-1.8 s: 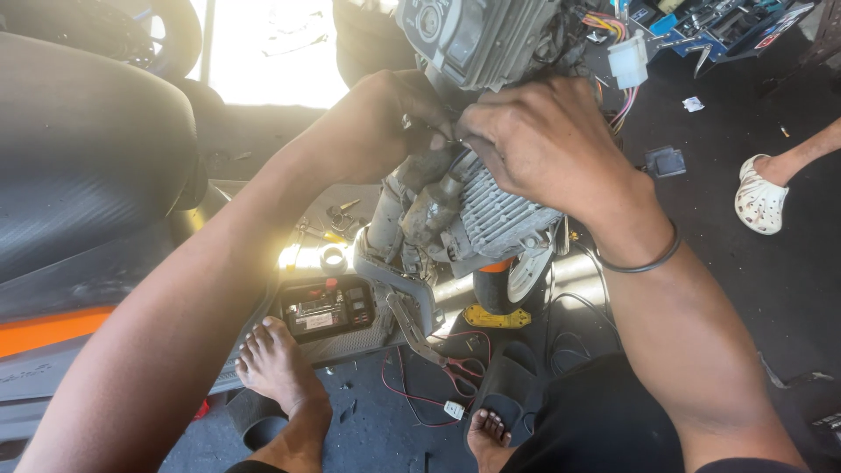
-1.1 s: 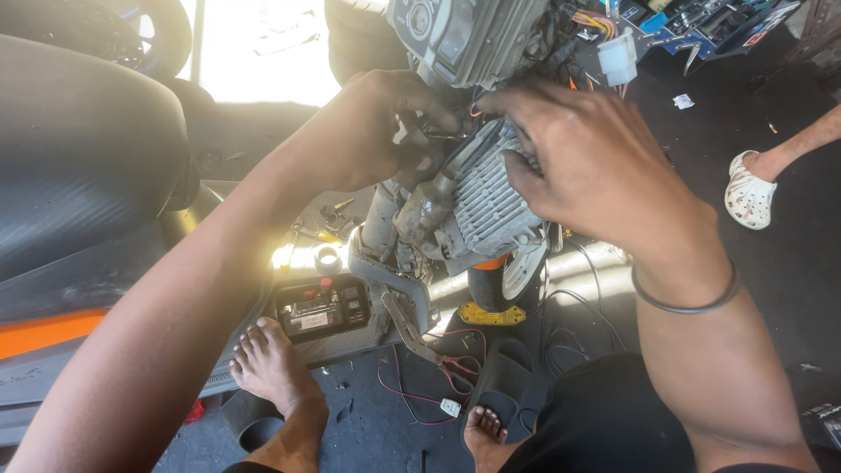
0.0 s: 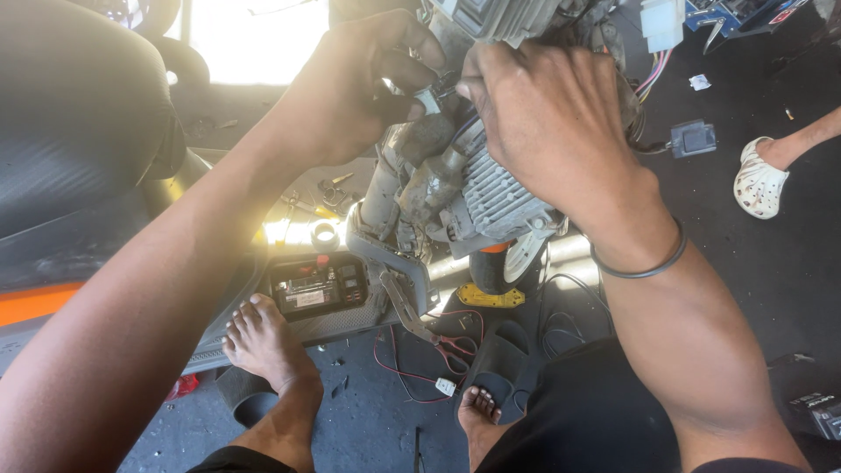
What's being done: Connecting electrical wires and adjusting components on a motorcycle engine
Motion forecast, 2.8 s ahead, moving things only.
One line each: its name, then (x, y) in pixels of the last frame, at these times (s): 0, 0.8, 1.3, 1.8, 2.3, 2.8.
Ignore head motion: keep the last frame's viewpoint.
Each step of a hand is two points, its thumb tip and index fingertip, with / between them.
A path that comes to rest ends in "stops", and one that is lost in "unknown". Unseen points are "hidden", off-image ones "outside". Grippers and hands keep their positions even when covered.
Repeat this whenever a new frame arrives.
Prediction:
small pale grey wire connector: (427, 101) (427, 89) (430, 83) (428, 83) (422, 92) hidden
left hand: (408, 112)/(429, 70) (419, 100)/(429, 61) (421, 90)/(435, 64) (344, 120)/(435, 71) (407, 97)/(427, 47) (549, 203)/(555, 167)
right hand: (469, 85)/(486, 82) (463, 98)/(482, 81) (464, 90)/(480, 85) (465, 91)/(475, 91) (535, 122)/(507, 75) (604, 147)/(536, 116)

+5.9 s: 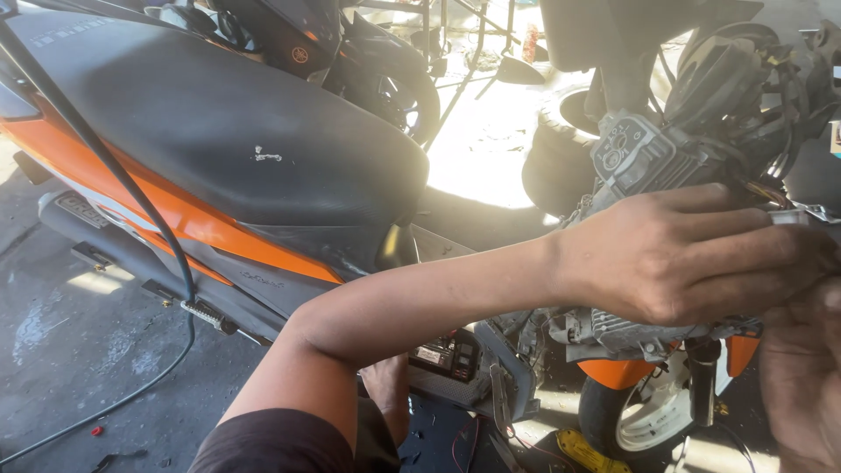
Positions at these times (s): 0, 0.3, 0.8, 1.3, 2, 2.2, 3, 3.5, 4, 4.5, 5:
small dark metal socket: (788, 218) (795, 218) (798, 248) (801, 282) (771, 281) (798, 282) (824, 260) hidden hidden hidden hidden
left hand: (775, 276)/(794, 268) (788, 295)/(792, 277) (761, 295)/(753, 285) (796, 277)/(804, 275) (743, 281)/(761, 278) (769, 298)/(787, 272) (812, 269)/(795, 267) (582, 244)/(597, 252) (597, 247)/(585, 251) (593, 243)/(598, 237) (597, 230)/(599, 239)

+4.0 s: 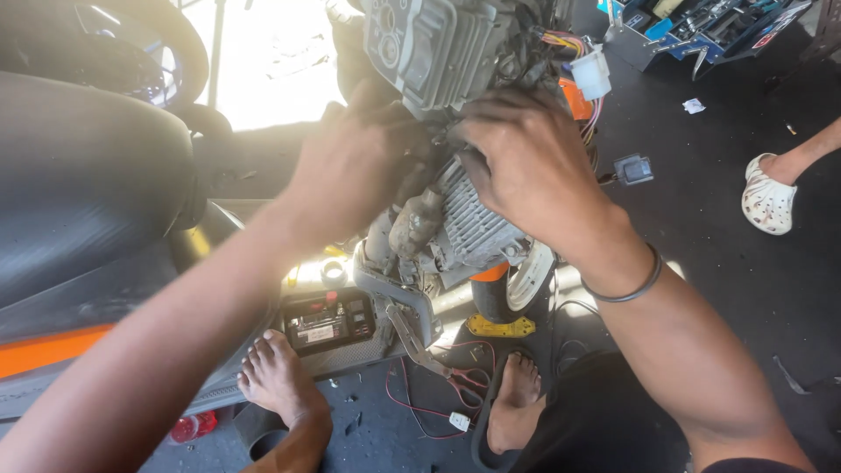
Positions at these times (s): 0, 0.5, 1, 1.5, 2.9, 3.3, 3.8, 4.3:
left hand: (428, 158)/(417, 169) (422, 154)/(424, 147) (421, 137)/(428, 147) (435, 140)/(445, 130) (421, 135)/(430, 143) (437, 145)/(430, 129) (428, 139)/(410, 128) (435, 139)/(424, 118)
right hand: (465, 151)/(456, 143) (455, 137)/(449, 134) (465, 133)/(464, 141) (475, 138)/(468, 130) (446, 152)/(453, 109) (452, 145)/(430, 125) (466, 135)/(428, 115) (458, 139)/(444, 130)

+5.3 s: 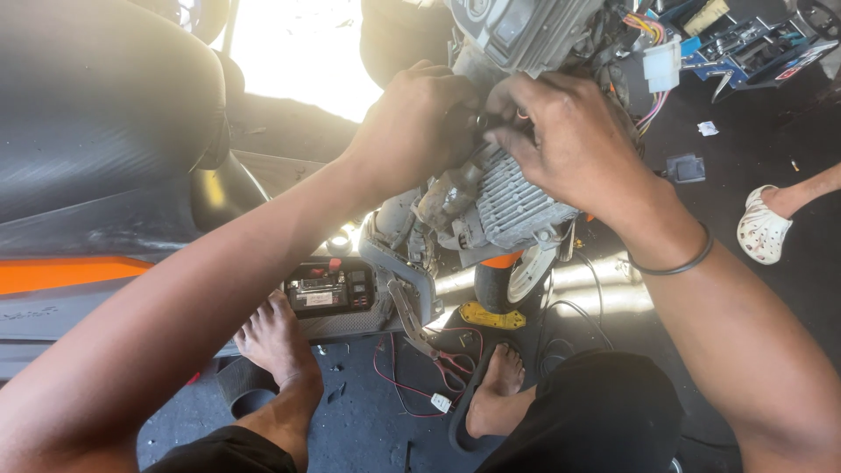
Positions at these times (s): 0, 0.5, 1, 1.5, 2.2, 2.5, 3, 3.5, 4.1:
small dark metal socket: hidden hidden (496, 122) (490, 123) (482, 126) (478, 127) hidden hidden hidden
left hand: (459, 125)/(474, 118) (459, 128)/(481, 124) (458, 129)/(473, 112) (471, 113)/(478, 90) (464, 121)/(473, 115) (462, 134)/(472, 121) (455, 136)/(474, 125) (456, 131)/(480, 133) (460, 130)/(475, 126)
right hand: (494, 133)/(497, 111) (491, 123)/(493, 108) (485, 124)/(501, 110) (493, 128)/(489, 107) (481, 118)/(501, 122) (480, 146)/(488, 124) (486, 131)/(490, 112) (481, 131)/(494, 113) (486, 126)/(492, 96)

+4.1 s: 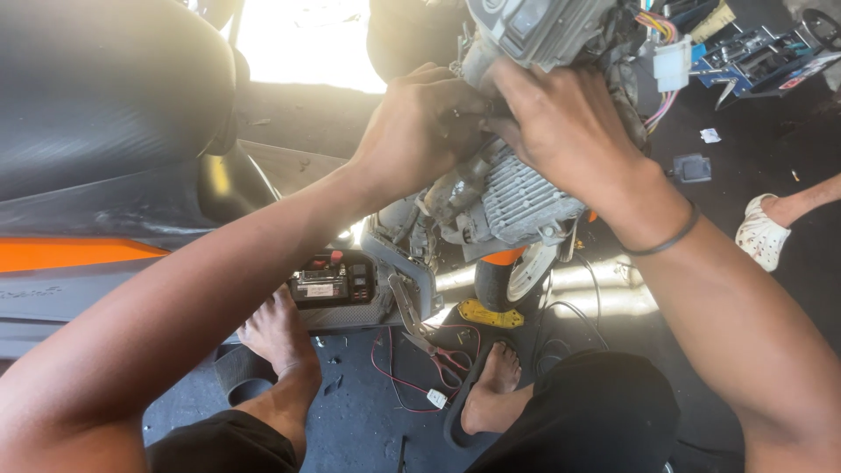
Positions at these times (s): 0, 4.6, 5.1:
left hand: (468, 124)/(483, 120) (283, 308)/(264, 283) unknown

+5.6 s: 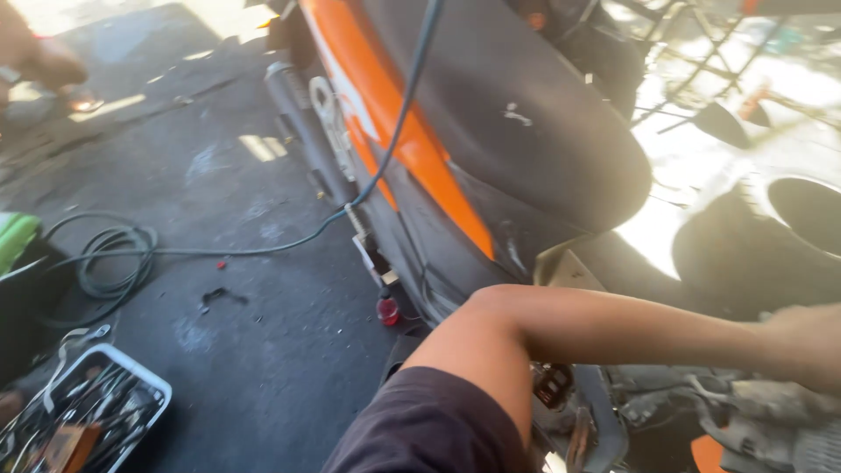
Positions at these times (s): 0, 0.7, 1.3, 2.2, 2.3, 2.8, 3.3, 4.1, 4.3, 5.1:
left hand: outside/(834, 373) (809, 371)/(804, 356) outside outside outside outside outside outside outside outside

